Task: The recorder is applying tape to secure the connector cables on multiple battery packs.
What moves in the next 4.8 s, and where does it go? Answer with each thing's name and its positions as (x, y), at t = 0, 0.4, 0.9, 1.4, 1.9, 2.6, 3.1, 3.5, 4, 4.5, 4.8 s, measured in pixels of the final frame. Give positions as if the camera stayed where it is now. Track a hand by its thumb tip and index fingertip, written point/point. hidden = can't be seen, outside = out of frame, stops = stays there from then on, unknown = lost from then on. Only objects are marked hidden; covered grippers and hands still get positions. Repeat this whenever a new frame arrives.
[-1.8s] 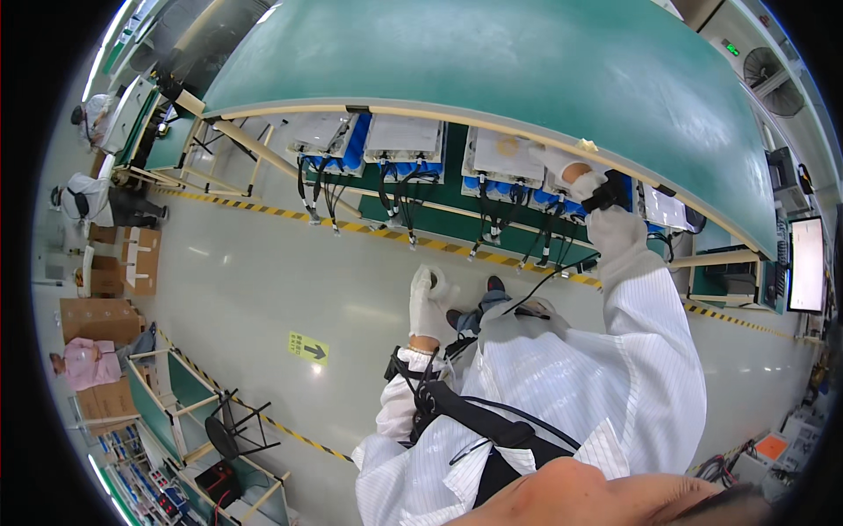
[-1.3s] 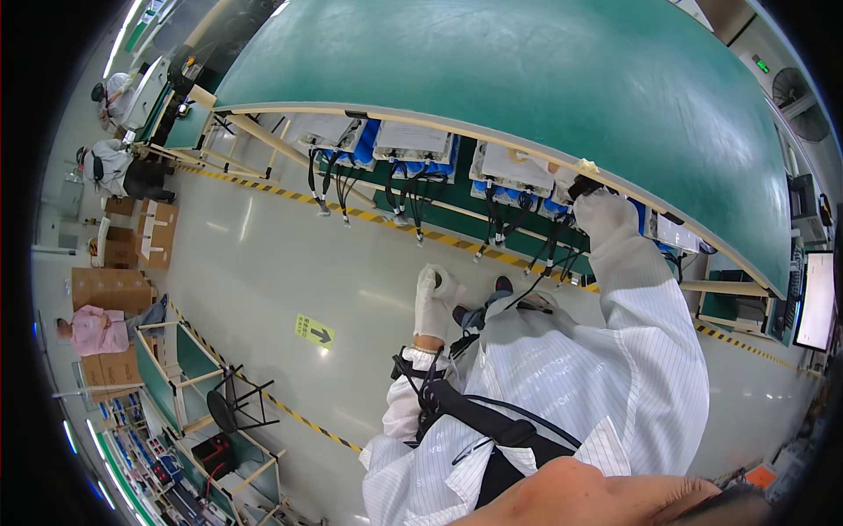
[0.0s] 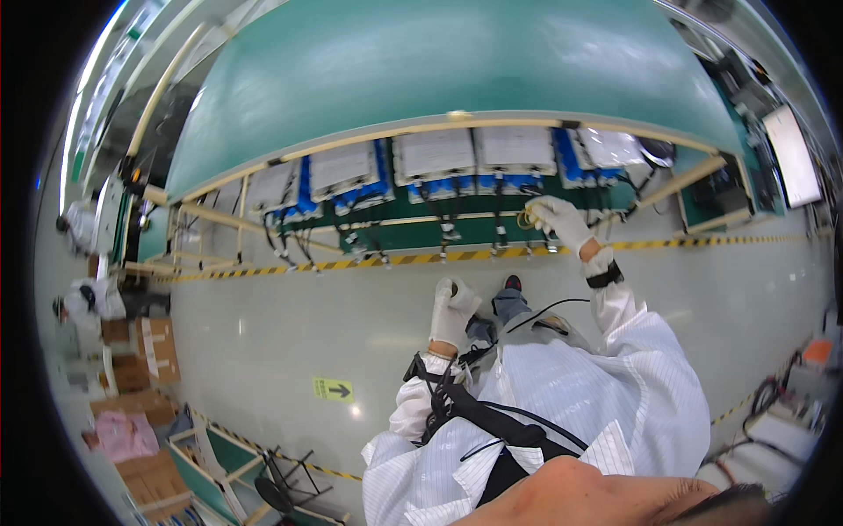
roll of clear tape: (450, 289) (611, 276) (688, 250) (645, 168) (615, 164) (610, 159) stops
bunch of yellow rubber bands: (528, 216) (681, 290) (734, 288) (745, 213) (715, 133) hidden hidden hidden (605, 147) stops
left hand: (447, 294)/(448, 287) (585, 271)/(592, 269) (668, 245)/(668, 244) (620, 169)/(618, 171) (584, 173)/(576, 176) (632, 194)/(625, 193) (625, 193)/(615, 192) (646, 170)/(637, 172) (638, 157)/(639, 157) (639, 143)/(635, 143) (591, 136)/(579, 143)
right hand: (535, 207)/(528, 209) (680, 284)/(673, 279) (733, 286)/(728, 281) (742, 214)/(737, 211) (710, 133)/(703, 134) (584, 137)/(576, 137) (560, 116)/(555, 115) (645, 158)/(641, 161) (654, 126)/(656, 133) (621, 102)/(604, 98) (597, 119)/(580, 118)

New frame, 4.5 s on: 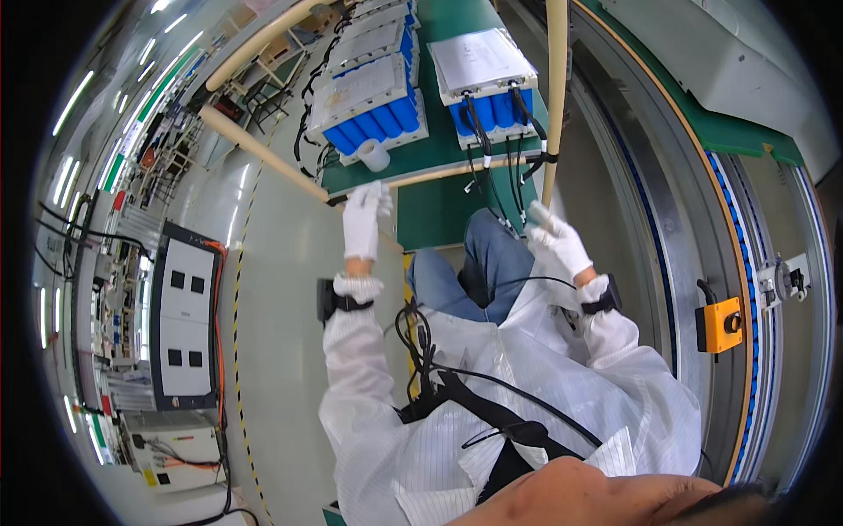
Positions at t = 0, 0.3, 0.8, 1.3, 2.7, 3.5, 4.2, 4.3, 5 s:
left hand: (381, 192)/(388, 190) (466, 196)/(461, 189) (484, 196)/(485, 198) (505, 262)/(509, 270) (462, 234)/(473, 238) (510, 218)/(511, 221) (481, 198)/(491, 206) (477, 201)/(487, 209) (478, 217)/(491, 207)
right hand: (529, 231)/(532, 204) (499, 206)/(501, 187) (495, 201)/(491, 210) (495, 196)/(488, 207) (495, 215)/(490, 215) (522, 201)/(520, 197) (497, 210)/(495, 218) (491, 212)/(489, 216) (488, 217)/(477, 210)

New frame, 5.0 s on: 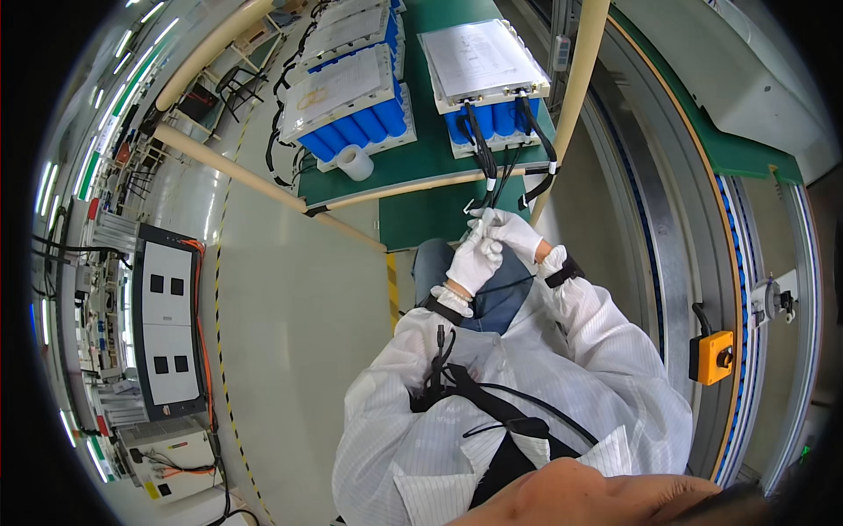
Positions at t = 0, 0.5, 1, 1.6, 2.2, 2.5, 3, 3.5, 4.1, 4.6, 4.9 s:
left hand: (476, 229)/(491, 219) (474, 234)/(482, 232) (487, 222)/(493, 222) (459, 226)/(483, 216) (464, 237)/(470, 234) (471, 235)/(478, 235) (492, 226)/(505, 247) (492, 245)/(508, 254) (497, 262)/(505, 275) (396, 235)/(405, 229) (359, 230)/(334, 228)
right hand: (486, 228)/(474, 219) (498, 223)/(486, 204) (555, 199)/(550, 193) (491, 231)/(486, 232) (490, 231)/(485, 226) (484, 228)/(484, 223) (515, 208)/(517, 209) (495, 222)/(486, 229) (507, 231)/(494, 240) (425, 244)/(429, 242) (362, 285)/(377, 287)

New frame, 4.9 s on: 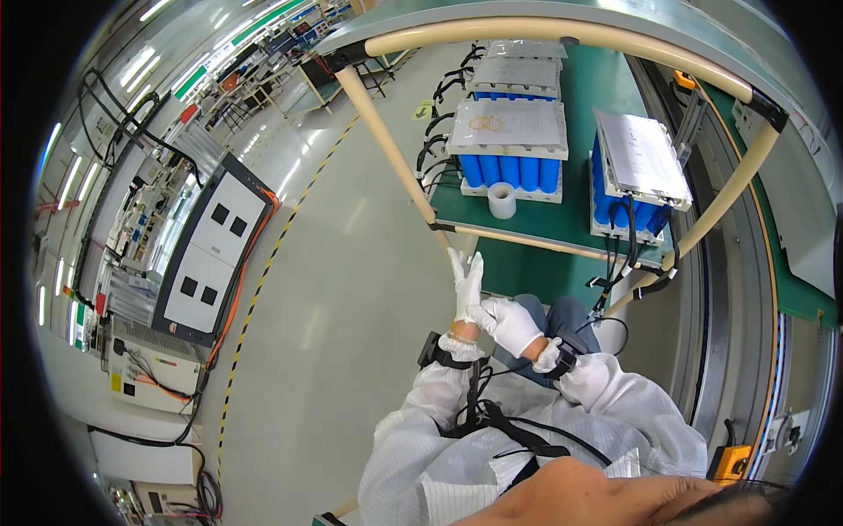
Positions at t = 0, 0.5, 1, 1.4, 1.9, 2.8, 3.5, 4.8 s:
roll of clear tape: (502, 200) (505, 195) (512, 270) (561, 285) (572, 301) (565, 303) (565, 303) (585, 314)
thick black cable with white label: (631, 258) (631, 258) (631, 258) (631, 258) (631, 258) (619, 264) (620, 260) (609, 239)
left hand: (478, 261)/(450, 248) (457, 266)/(465, 257) (504, 261)/(520, 245) (556, 281)/(551, 251) (562, 287)/(558, 257) (562, 313)/(577, 304) (568, 309)/(576, 301) (639, 294)/(623, 276)
right hand: (472, 314)/(480, 320) (501, 207)/(511, 199) (529, 277)/(519, 266) (573, 286)/(571, 283) (597, 303)/(585, 297) (606, 309)/(601, 308) (595, 328)/(592, 309) (577, 290)/(573, 288)

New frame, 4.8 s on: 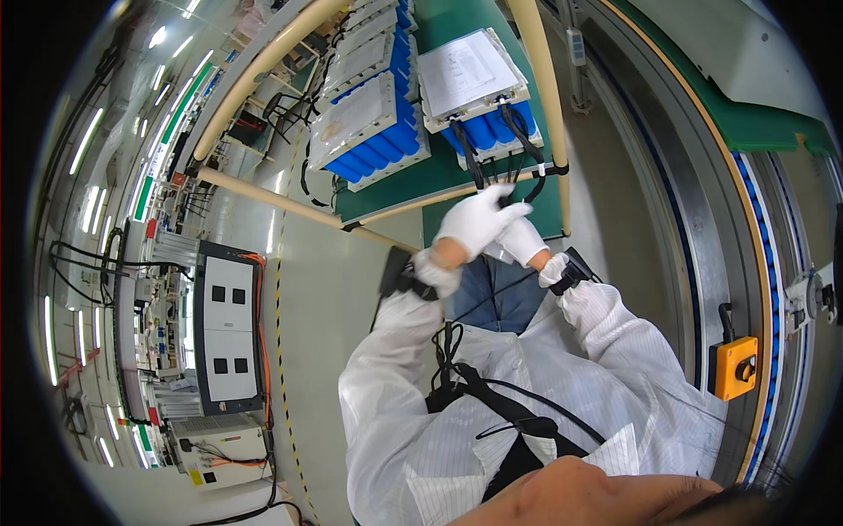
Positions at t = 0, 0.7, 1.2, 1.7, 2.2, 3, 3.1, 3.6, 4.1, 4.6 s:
roll of clear tape: (498, 249) (527, 244) (526, 251) (522, 255) (489, 254) (502, 265) (504, 252) (476, 194) (499, 196) (522, 210)
thick black cable with white label: (476, 170) (504, 157) (489, 169) (490, 175) (490, 169) (490, 166) (489, 164) (500, 166) (502, 167) (490, 164)
thick black cable with white label: (540, 166) (513, 156) (505, 166) (505, 173) (508, 169) (505, 165) (505, 163) (519, 166) (517, 168) (502, 163)
left hand: (524, 208)/(509, 197) (517, 186)/(521, 189) (471, 186)/(457, 154) (505, 262)/(508, 241) (479, 247)/(469, 229) (492, 265)/(497, 256) (483, 252)/(485, 245) (470, 197)/(497, 205) (474, 231)/(479, 220) (494, 230)/(490, 203)
right hand: (484, 228)/(484, 227) (516, 206)/(509, 206) (497, 220)/(509, 232) (489, 220)/(500, 228) (490, 219)/(495, 228) (497, 217)/(505, 216) (498, 217)/(502, 214) (494, 211)/(495, 203) (492, 211)/(511, 169) (528, 209)/(548, 167)

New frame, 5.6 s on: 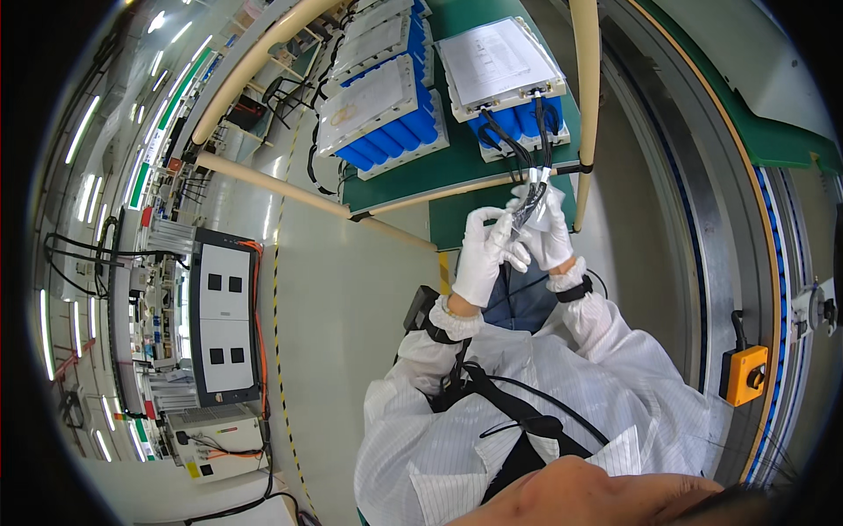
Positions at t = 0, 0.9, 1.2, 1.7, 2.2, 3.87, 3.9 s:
roll of clear tape: (533, 210) (500, 214) (491, 203) (566, 228) (576, 245) (570, 251) (559, 253)
thick black cable with white label: (545, 170) (538, 167) (536, 167) (532, 158) (537, 165) stops
left hand: (499, 217)/(512, 212) (506, 227)/(518, 212) (501, 212)/(523, 205) (499, 209)/(522, 218) (569, 228)/(573, 223) (525, 264)/(532, 255) (520, 273)/(528, 260)
right hand: (555, 196)/(528, 179) (538, 202)/(558, 169) (541, 183)/(482, 178) (573, 239)/(573, 193) (572, 228)/(595, 202) (581, 236)/(571, 215) (571, 238)/(563, 216)

